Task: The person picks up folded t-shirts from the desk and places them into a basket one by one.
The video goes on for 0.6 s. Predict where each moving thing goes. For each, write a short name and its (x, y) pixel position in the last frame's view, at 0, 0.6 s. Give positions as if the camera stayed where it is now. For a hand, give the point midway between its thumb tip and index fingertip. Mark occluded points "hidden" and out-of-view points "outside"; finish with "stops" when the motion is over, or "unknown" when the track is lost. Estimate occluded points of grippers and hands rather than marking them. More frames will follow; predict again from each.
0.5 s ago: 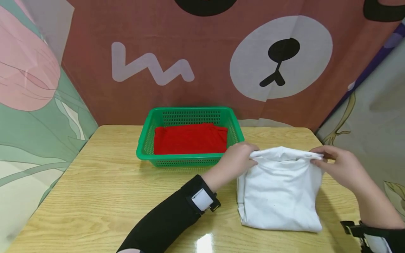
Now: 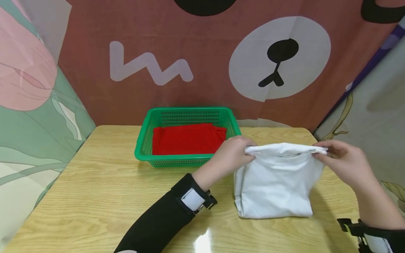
folded white t-shirt: (277, 181) (269, 166)
left hand: (258, 153) (251, 146)

